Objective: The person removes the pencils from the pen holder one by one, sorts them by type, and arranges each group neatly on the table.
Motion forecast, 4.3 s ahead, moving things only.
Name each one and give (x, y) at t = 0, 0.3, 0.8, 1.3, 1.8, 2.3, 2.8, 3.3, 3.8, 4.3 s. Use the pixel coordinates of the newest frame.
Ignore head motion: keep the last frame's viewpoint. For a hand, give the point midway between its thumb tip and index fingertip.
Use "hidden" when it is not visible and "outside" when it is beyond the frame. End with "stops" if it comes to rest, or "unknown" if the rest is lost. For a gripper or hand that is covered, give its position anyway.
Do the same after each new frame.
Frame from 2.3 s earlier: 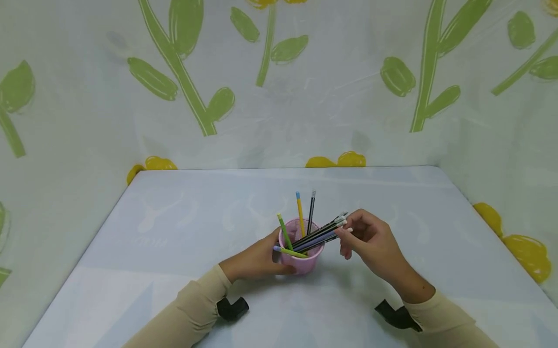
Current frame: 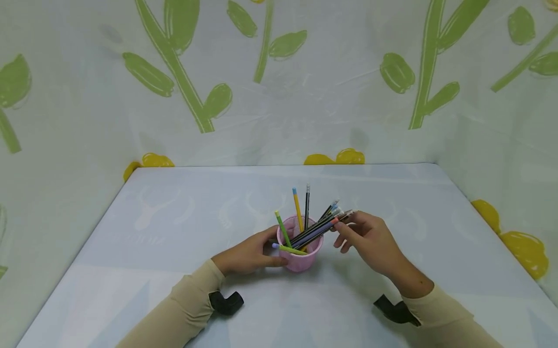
black striped pencil: (323, 232) (329, 228) (343, 218) (361, 211) (373, 210) (364, 225) (355, 231) (346, 241) (345, 248) (347, 258)
right hand: (333, 228) (341, 220) (354, 209) (374, 196) (390, 191) (369, 196) (353, 205) (344, 215) (341, 224) (337, 233)

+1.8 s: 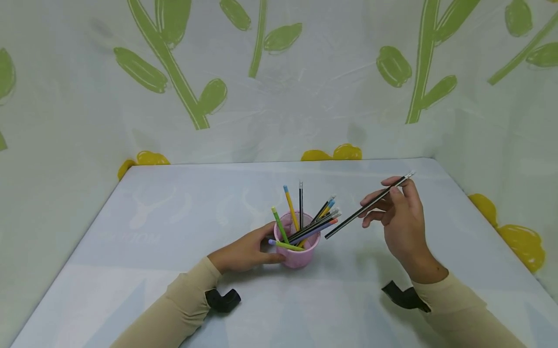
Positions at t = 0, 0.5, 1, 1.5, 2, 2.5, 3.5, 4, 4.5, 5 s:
black striped pencil: (370, 205) (362, 220) (353, 226) (344, 237) (343, 243) (345, 253) (347, 260) (337, 262) stops
right hand: (387, 186) (366, 191) (350, 201) (341, 211) (338, 219) (334, 229) (331, 240) (331, 240) (329, 234) (330, 232)

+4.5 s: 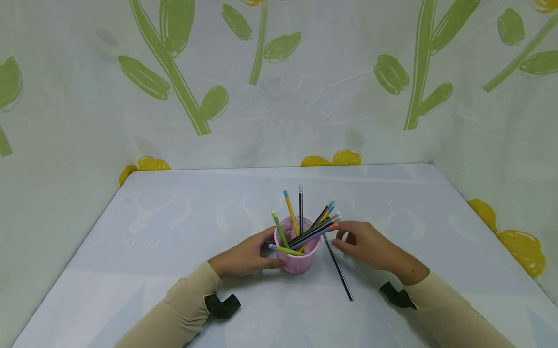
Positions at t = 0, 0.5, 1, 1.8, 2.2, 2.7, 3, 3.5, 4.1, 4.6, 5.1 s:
black striped pencil: (314, 233) (314, 233) (314, 233) (316, 234) (316, 236) (316, 236) (316, 236) (316, 236) (323, 231) (333, 226) (349, 222)
right hand: (329, 239) (330, 237) (332, 235) (334, 234) (334, 236) (332, 239) (332, 240) (332, 238) (340, 226) (354, 217) (379, 207)

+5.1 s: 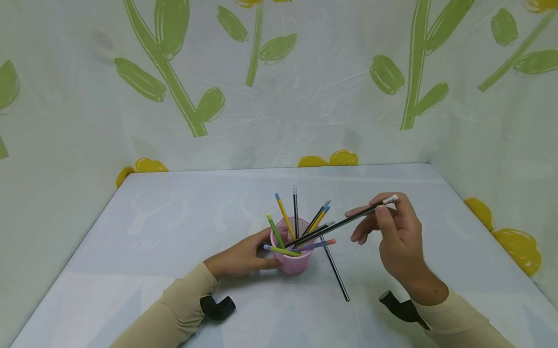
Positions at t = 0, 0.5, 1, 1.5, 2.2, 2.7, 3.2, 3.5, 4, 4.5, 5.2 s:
black striped pencil: (344, 222) (356, 222) (358, 234) (361, 237) (352, 240) (348, 237) (342, 240) (340, 241) (339, 244) (339, 248) (338, 255)
right hand: (373, 207) (387, 199) (377, 196) (372, 194) (351, 202) (348, 203) (339, 210) (336, 213) (334, 217) (332, 221) (329, 229)

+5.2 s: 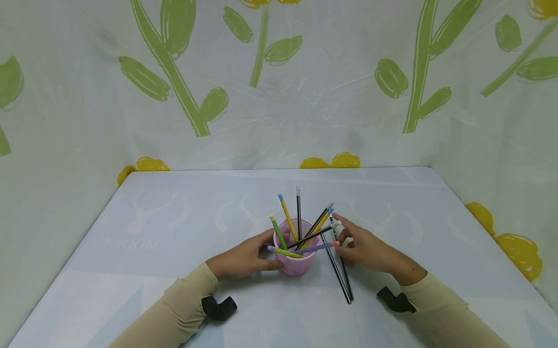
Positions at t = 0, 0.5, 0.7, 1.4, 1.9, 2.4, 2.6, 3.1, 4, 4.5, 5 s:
right hand: (331, 231) (329, 241) (331, 244) (327, 249) (326, 248) (326, 248) (326, 245) (333, 220) (328, 226) (324, 231) (316, 237)

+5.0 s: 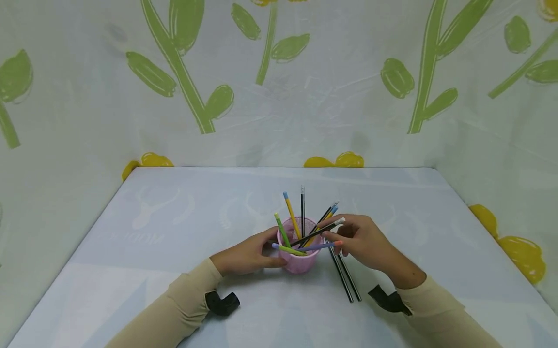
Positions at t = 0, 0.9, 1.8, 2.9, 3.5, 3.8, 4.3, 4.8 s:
black striped pencil: (317, 233) (323, 227) (364, 210) (345, 243) (349, 254) (351, 259) (345, 263) (343, 262)
right hand: (319, 235) (329, 227) (368, 190) (336, 223) (332, 234) (333, 240) (329, 245) (327, 246)

